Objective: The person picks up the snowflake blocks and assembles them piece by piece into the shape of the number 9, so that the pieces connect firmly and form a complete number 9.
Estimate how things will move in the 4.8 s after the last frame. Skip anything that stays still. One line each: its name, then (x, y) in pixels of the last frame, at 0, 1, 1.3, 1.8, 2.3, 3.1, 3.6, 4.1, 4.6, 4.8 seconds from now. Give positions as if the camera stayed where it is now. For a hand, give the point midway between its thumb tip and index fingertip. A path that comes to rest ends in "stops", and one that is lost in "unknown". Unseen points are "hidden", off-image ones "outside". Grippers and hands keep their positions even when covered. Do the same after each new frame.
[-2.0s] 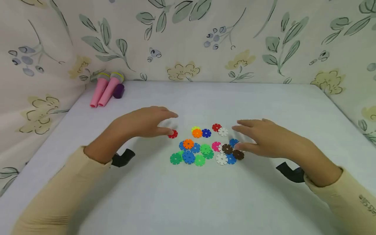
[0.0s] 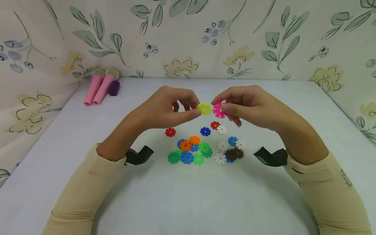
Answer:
yellow snowflake block: (204, 108) (212, 109) (212, 115) (213, 119) (199, 115) (186, 107) (187, 107) (189, 106) (195, 107) (195, 107)
pink snowflake block: (220, 110) (226, 113) (224, 116) (220, 120) (210, 117) (192, 113) (196, 114) (197, 100) (203, 100) (203, 99)
dark blue snowflake block: (206, 131) (206, 131) (206, 131) (206, 131) (206, 131) (206, 131) (205, 134) (218, 98) (217, 99) (217, 101)
left hand: (198, 112) (206, 115) (207, 122) (204, 127) (204, 119) (195, 115) (194, 112) (196, 98) (201, 98) (201, 99)
right hand: (218, 107) (223, 111) (221, 114) (217, 118) (208, 111) (205, 134) (205, 135) (216, 95) stops

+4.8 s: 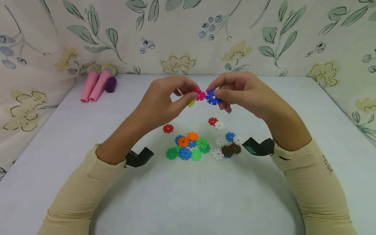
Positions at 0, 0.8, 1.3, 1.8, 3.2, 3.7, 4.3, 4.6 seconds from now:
yellow snowflake block: (192, 103) (195, 107) (194, 110) (182, 105) (178, 105) (178, 104) (181, 109) (183, 111)
pink snowflake block: (200, 95) (202, 99) (202, 103) (190, 101) (187, 99) (188, 97) (194, 100) (188, 104)
dark blue snowflake block: (213, 97) (214, 98) (212, 103) (203, 100) (196, 100) (196, 98) (204, 101) (200, 101)
orange snowflake block: (183, 142) (183, 142) (183, 142) (183, 142) (201, 116) (214, 98) (213, 102) (212, 99)
left hand: (198, 95) (199, 98) (199, 100) (204, 102) (202, 104) (202, 101) (206, 105) (208, 107)
right hand: (212, 93) (211, 94) (211, 98) (205, 97) (197, 120) (213, 105) (211, 110) (210, 110)

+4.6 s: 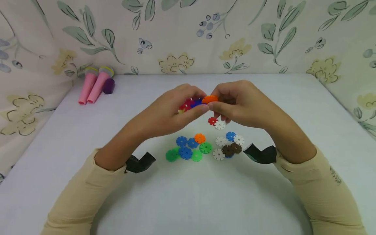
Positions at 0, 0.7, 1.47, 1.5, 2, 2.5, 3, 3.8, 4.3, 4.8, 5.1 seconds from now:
yellow snowflake block: (181, 112) (195, 131) (190, 126) (190, 126) (189, 125) (187, 119) (189, 117) hidden hidden (169, 129) hidden
pink snowflake block: (186, 105) (190, 122) (186, 118) (186, 118) (185, 117) (185, 112) hidden hidden (176, 104) (176, 111) (176, 115)
dark blue snowflake block: (196, 102) (195, 115) (190, 110) (191, 110) (190, 111) (187, 107) (191, 109) (192, 111) (182, 103) (180, 109) (179, 112)
orange snowflake block: (210, 100) (200, 105) (197, 101) (197, 101) (196, 103) (196, 97) (201, 101) (202, 103) (196, 99) (188, 99) (190, 106)
orange snowflake block: (200, 138) (200, 138) (208, 122) (209, 122) (210, 122) (215, 99) (214, 103) (210, 104) (209, 101) (204, 107) (203, 113)
left hand: (206, 107) (197, 105) (193, 102) (193, 101) (193, 104) (195, 100) (197, 100) (192, 101) (205, 101) (203, 101) (205, 115)
right hand: (209, 110) (199, 140) (201, 124) (201, 123) (209, 123) (214, 97) (212, 100) (212, 100) (209, 96) (213, 124) (213, 124)

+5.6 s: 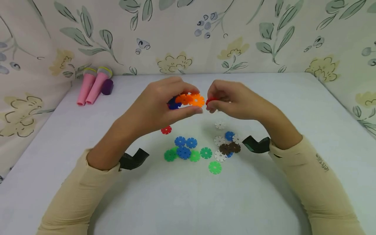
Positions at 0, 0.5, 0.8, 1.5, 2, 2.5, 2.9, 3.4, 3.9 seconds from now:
yellow snowflake block: hidden hidden hidden hidden (165, 109) (173, 116) (188, 119) (187, 124) (187, 124)
pink snowflake block: hidden hidden hidden hidden hidden (165, 110) (178, 115) (177, 119) (178, 119)
dark blue snowflake block: (174, 103) (174, 102) (175, 103) (174, 105) (168, 105) (162, 105) (173, 108) (174, 113) (176, 114)
orange snowflake block: (184, 99) (182, 94) (182, 93) (182, 96) (158, 88) (165, 97) (170, 99) (171, 103) (176, 105)
orange snowflake block: (197, 101) (197, 94) (197, 94) (192, 94) (168, 85) (171, 89) (174, 92) (177, 95) (180, 100)
red snowflake block: (210, 101) (212, 94) (212, 92) (203, 91) (185, 85) (180, 81) (182, 81) (185, 86) (189, 93)
red snowflake block: (166, 130) (166, 130) (166, 130) (166, 130) (166, 130) (165, 130) (172, 127) (209, 89) (207, 95)
left hand: (198, 105) (199, 98) (199, 97) (200, 97) (180, 83) (175, 77) (173, 80) (181, 83) (185, 91)
right hand: (210, 106) (212, 105) (212, 102) (204, 104) (186, 127) (166, 134) (174, 129) (204, 86) (208, 89)

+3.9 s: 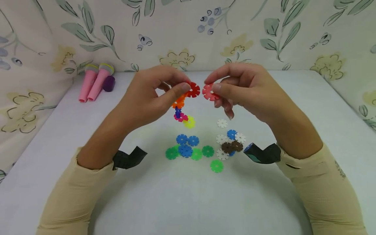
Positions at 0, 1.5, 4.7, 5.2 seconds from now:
yellow snowflake block: (189, 122) (199, 120) (176, 135) (177, 136)
orange snowflake block: (178, 103) (187, 112) (182, 108) hidden
red snowflake block: (192, 90) (208, 97) (189, 99) (190, 102)
red snowflake block: (211, 92) (220, 98) (202, 100) (202, 101)
left hand: (188, 89) (206, 101) (208, 105) (207, 106)

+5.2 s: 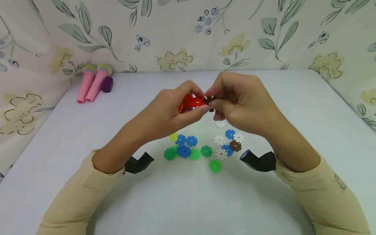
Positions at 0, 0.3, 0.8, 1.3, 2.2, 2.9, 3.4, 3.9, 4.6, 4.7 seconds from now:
yellow snowflake block: (174, 136) (174, 138) (173, 136) (166, 136) (173, 134) (179, 135) (182, 133) (184, 130) (189, 135) (189, 135)
pink snowflake block: hidden hidden hidden hidden (165, 128) hidden hidden (177, 127) (180, 132) (180, 131)
red snowflake block: (187, 102) (188, 104) (186, 105) (179, 104) (174, 92) (179, 106) (186, 114) (177, 99) stops
red snowflake block: (197, 102) (198, 105) (202, 109) (197, 108) (186, 91) (195, 103) (200, 111) (191, 91) stops
brown snowflake block: hidden hidden (211, 107) (209, 107) (203, 91) (212, 106) (214, 114) (208, 88) stops
brown snowflake block: (236, 146) (236, 146) (236, 146) (234, 145) (230, 109) (225, 115) (226, 121) (224, 89) (218, 89) (218, 89)
left hand: (204, 106) (205, 109) (205, 105) (197, 100) (198, 90) (209, 108) (214, 115) (206, 91) (204, 88) (204, 88)

